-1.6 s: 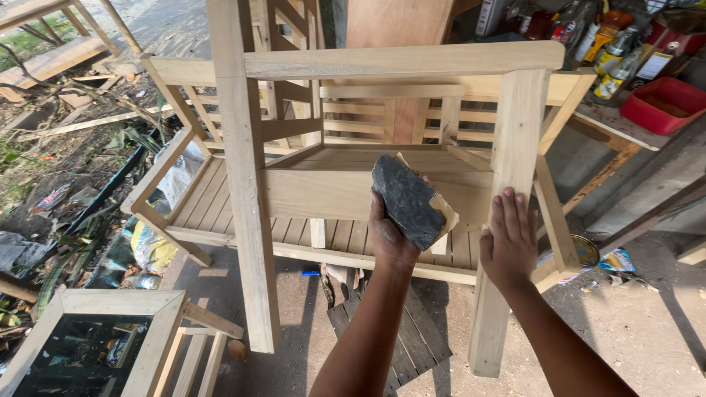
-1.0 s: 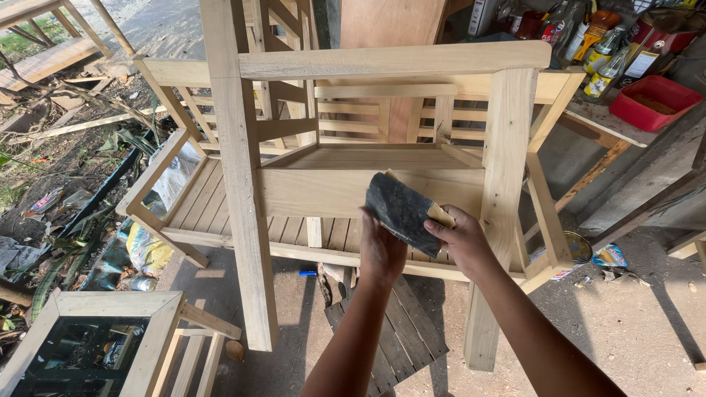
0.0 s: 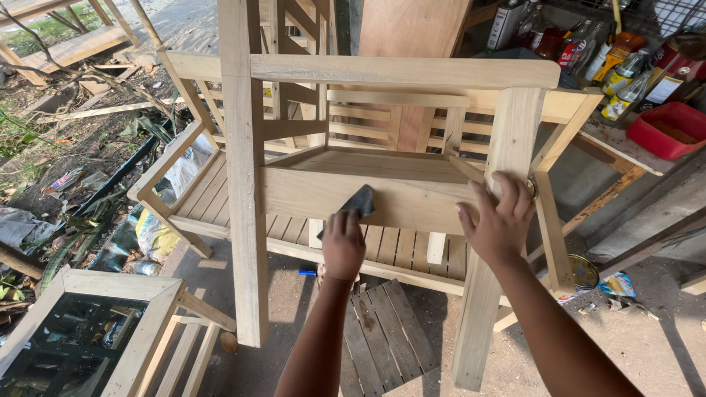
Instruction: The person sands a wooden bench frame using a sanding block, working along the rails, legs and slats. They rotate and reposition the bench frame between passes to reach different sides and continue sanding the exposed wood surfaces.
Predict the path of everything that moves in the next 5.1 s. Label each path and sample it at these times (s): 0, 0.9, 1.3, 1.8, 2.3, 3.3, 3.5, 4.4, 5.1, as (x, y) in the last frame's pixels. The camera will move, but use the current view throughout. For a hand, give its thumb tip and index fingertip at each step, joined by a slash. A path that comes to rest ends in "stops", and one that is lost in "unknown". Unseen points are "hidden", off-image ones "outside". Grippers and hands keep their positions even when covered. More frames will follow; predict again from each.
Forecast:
dark sandpaper sanding block: (351, 211) (354, 237) (367, 232) (410, 242) (424, 228) (368, 223) (437, 223) (386, 216) (439, 214)
left hand: (354, 214)/(351, 206) (358, 224)/(356, 222) (365, 219)/(363, 220) (395, 221)/(392, 214) (422, 228)/(427, 218) (374, 201)/(373, 208) (427, 216)/(424, 211) (397, 196)/(392, 197) (426, 202)/(420, 199)
right hand: (461, 204)/(478, 185) (451, 212)/(466, 188) (462, 210)/(476, 187) (475, 202)/(493, 173) (472, 204)/(483, 171) (469, 204)/(480, 171) (469, 205)/(479, 172) (476, 206)/(477, 174) (477, 206)/(477, 175)

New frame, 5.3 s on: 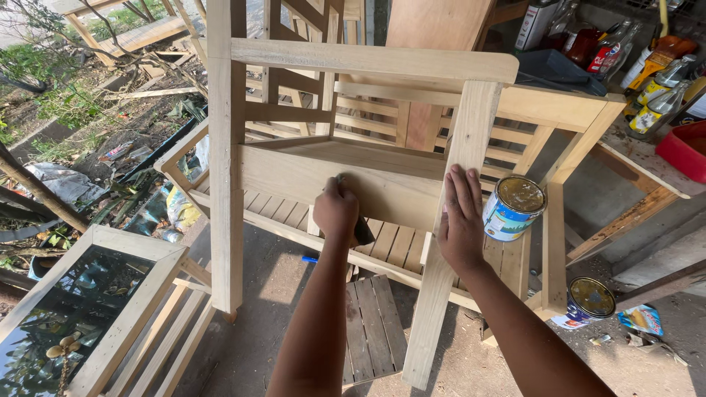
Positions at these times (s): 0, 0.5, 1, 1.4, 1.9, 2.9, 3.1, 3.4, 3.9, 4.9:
dark sandpaper sanding block: (351, 210) (367, 209) (423, 202) (414, 194) (373, 189) (300, 185) (340, 181) (295, 185) (311, 184) (360, 190)
left hand: (364, 190)/(363, 189) (374, 193)/(370, 194) (419, 188)/(412, 189) (419, 176)/(416, 173) (382, 179)/(378, 175) (299, 163)/(301, 159) (338, 167)/(337, 157) (289, 160)/(289, 153) (313, 166)/(310, 170) (353, 188)/(351, 179)
right hand: (449, 206)/(450, 173) (450, 208)/(449, 174) (450, 205)/(447, 176) (455, 210)/(450, 176) (458, 209)/(455, 178) (406, 188)/(407, 171) stops

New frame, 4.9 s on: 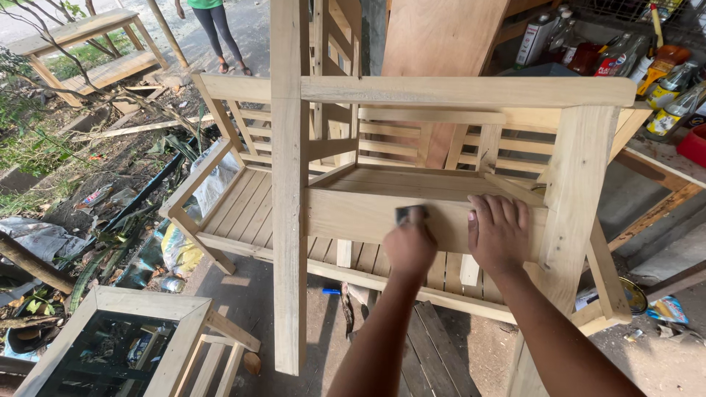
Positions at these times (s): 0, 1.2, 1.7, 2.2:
dark sandpaper sanding block: (410, 219) (410, 235) (428, 234) (455, 239)
left hand: (404, 218)/(399, 208) (412, 224)/(409, 223) (433, 232)/(429, 227) (468, 234)/(460, 233)

